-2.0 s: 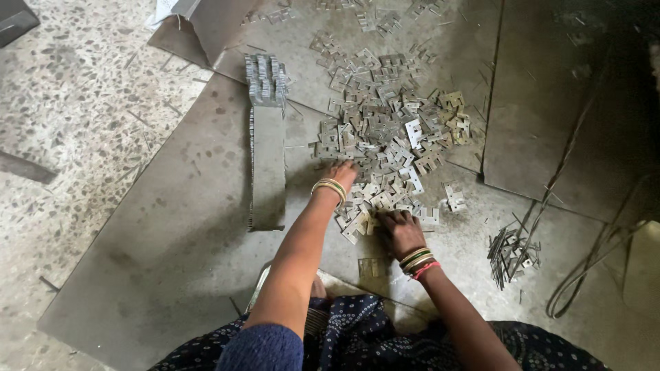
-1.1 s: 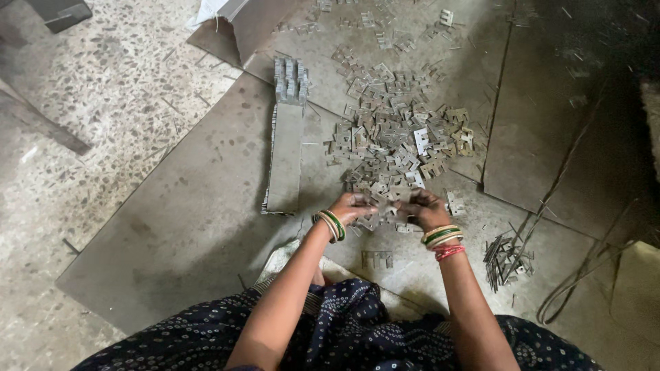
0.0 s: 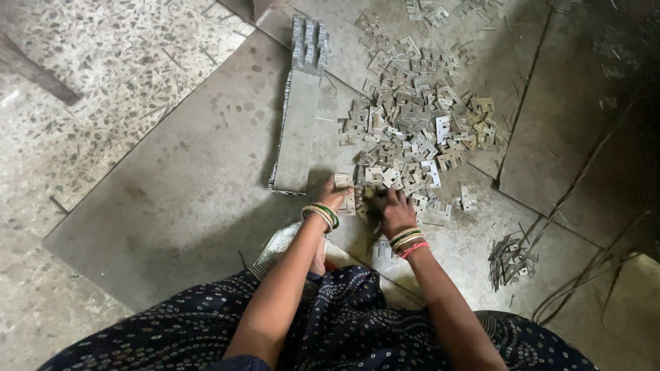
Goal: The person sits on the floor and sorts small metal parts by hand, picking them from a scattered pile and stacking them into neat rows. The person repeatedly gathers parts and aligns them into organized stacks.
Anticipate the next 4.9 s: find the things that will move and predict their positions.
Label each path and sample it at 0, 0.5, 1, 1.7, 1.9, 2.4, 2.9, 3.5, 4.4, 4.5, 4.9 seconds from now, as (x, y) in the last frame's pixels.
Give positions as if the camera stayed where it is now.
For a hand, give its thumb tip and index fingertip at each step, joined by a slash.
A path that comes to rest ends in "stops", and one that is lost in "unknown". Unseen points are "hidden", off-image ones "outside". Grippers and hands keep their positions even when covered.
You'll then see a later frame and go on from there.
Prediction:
stack of notched metal hinge plates: (344, 194) (348, 198) (344, 190) (355, 191) (347, 186) (353, 190) (357, 200) (358, 201) (341, 196) stops
left hand: (360, 183)/(351, 167) (358, 175)/(349, 172) (352, 169)/(346, 164) (356, 166)/(355, 170) (358, 172)/(351, 164) (361, 168)/(356, 162) (353, 169)/(364, 174) (352, 171)/(362, 170) (323, 165)/(332, 163) (324, 164)/(330, 162) (323, 162)/(327, 165)
right hand: (387, 214)/(380, 189) (377, 207)/(372, 197) (373, 243)/(363, 200) (368, 187)/(369, 185) (370, 179)/(382, 176) (382, 190)/(383, 187) (391, 221)/(398, 210) (389, 205)/(404, 209) (367, 187)/(379, 180) (366, 187)/(382, 184) (362, 192)/(372, 188)

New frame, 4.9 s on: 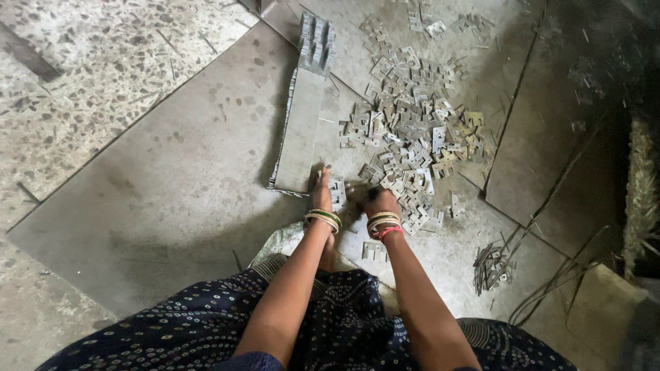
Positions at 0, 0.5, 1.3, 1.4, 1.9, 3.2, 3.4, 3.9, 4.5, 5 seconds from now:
stack of notched metal hinge plates: (336, 193) (336, 194) (344, 190) (344, 189) (352, 196) (358, 216) (356, 220) (354, 214) (356, 213) (349, 212)
notched metal hinge plate: (375, 251) (375, 251) (375, 251) (375, 251) (375, 251) (390, 246) (391, 220) hidden hidden hidden
left hand: (324, 161)/(324, 164) (326, 161)/(326, 165) (325, 160)/(348, 167) (322, 163)/(347, 166) (334, 163)/(358, 173) (353, 177)/(366, 188) (355, 181)/(364, 193) (347, 183)/(365, 201) (348, 183)/(365, 197) (336, 178)/(358, 198)
right hand: (360, 194)/(369, 191) (363, 190)/(376, 193) (373, 216)/(360, 199) (374, 223)/(365, 208) (381, 212)/(385, 204) (387, 244)/(389, 236) (391, 228)/(395, 220) (404, 220)/(410, 221) (407, 218)/(393, 193) (383, 200)/(386, 196)

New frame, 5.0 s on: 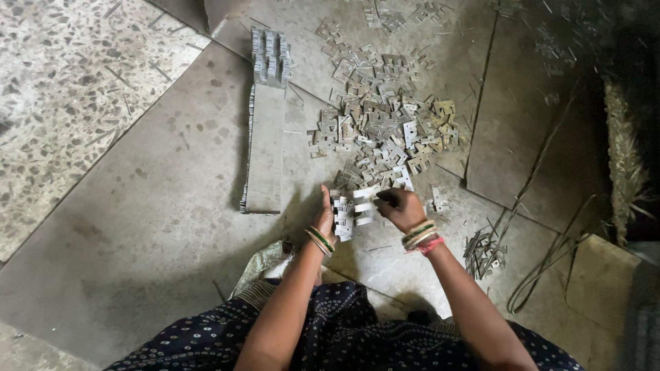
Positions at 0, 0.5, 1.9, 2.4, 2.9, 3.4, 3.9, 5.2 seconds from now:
left hand: (323, 185)/(348, 201) (324, 183)/(351, 201) (331, 182)/(351, 198) (334, 186)/(354, 203) (328, 184)/(352, 206) (325, 183)/(336, 188) (327, 185)/(351, 198) (335, 188)/(350, 202)
right hand: (372, 200)/(375, 195) (379, 202)/(376, 192) (392, 223)/(389, 203) (393, 211)/(381, 199) (399, 210)/(393, 205) (393, 204)/(403, 195) (406, 210)/(405, 195) (387, 202)/(393, 198)

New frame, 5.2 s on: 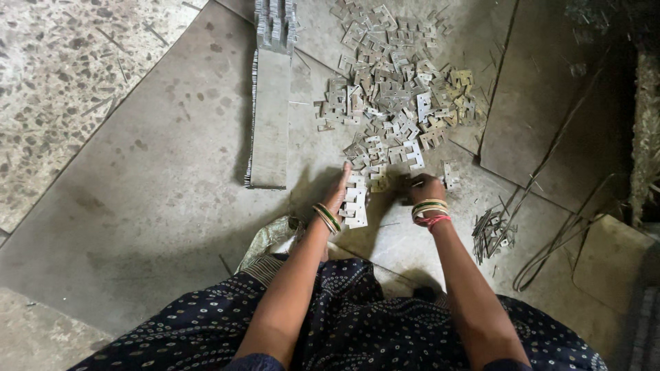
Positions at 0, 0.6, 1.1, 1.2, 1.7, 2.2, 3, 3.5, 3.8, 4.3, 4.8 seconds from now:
left hand: (347, 164)/(361, 179) (343, 166)/(350, 172) (339, 167)/(348, 173) (340, 167)/(352, 176) (345, 172)/(354, 176) (361, 183)/(367, 182) (352, 170)/(361, 172) (354, 165)/(362, 172) (354, 167)/(361, 164) (355, 170)/(360, 174) (358, 171)/(360, 177)
right hand: (400, 179)/(406, 175) (397, 217)/(407, 203) (451, 196)/(462, 189) (445, 186)/(456, 178) (432, 166)/(438, 166) (408, 162)/(394, 148) (380, 177)/(399, 170) (386, 188)/(391, 178) (395, 201)/(391, 181) (383, 170)/(391, 164) (382, 162)/(384, 156)

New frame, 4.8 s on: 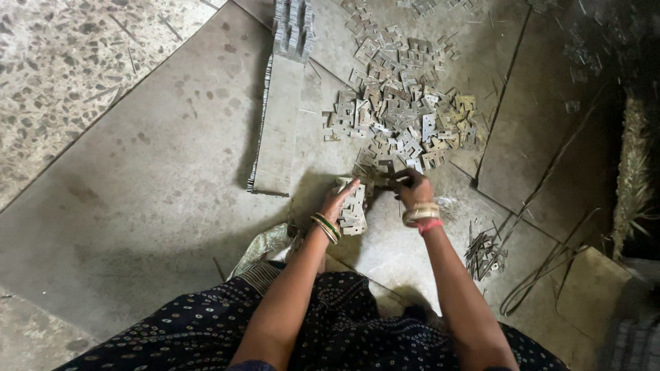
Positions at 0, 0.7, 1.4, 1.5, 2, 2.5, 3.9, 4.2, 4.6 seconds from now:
right hand: (381, 175)/(383, 169) (383, 190)/(386, 186) (388, 160)/(394, 159) (385, 163)/(393, 160) (390, 171)/(401, 177) (378, 187)/(381, 175) (390, 189)/(395, 177) (371, 199)/(386, 171) (442, 207)/(464, 193)

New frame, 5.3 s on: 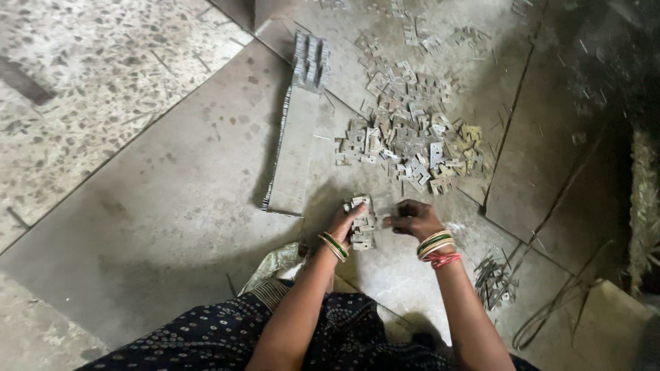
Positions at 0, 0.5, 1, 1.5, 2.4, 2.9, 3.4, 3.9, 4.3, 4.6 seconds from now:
stack of notched metal hinge plates: (361, 223) (342, 157) (316, 190) (299, 189) (297, 190) (298, 186) (303, 189) (303, 177) (307, 111) (302, 109)
left hand: (363, 206)/(364, 202) (349, 178)/(325, 135) (302, 212)/(312, 179) (268, 147)/(297, 165) (270, 149)/(282, 144) (270, 147)/(286, 139) (310, 181)/(300, 151) (299, 193)/(305, 159) (303, 130)/(309, 94) (301, 129)/(302, 91)
right hand: (393, 212)/(396, 207) (349, 185)/(363, 164) (300, 216)/(326, 165) (294, 211)/(316, 165) (301, 211)/(302, 177) (296, 211)/(324, 163) (296, 210)/(320, 167) (307, 220)/(328, 175) (306, 228)/(295, 215) (313, 240)/(298, 223)

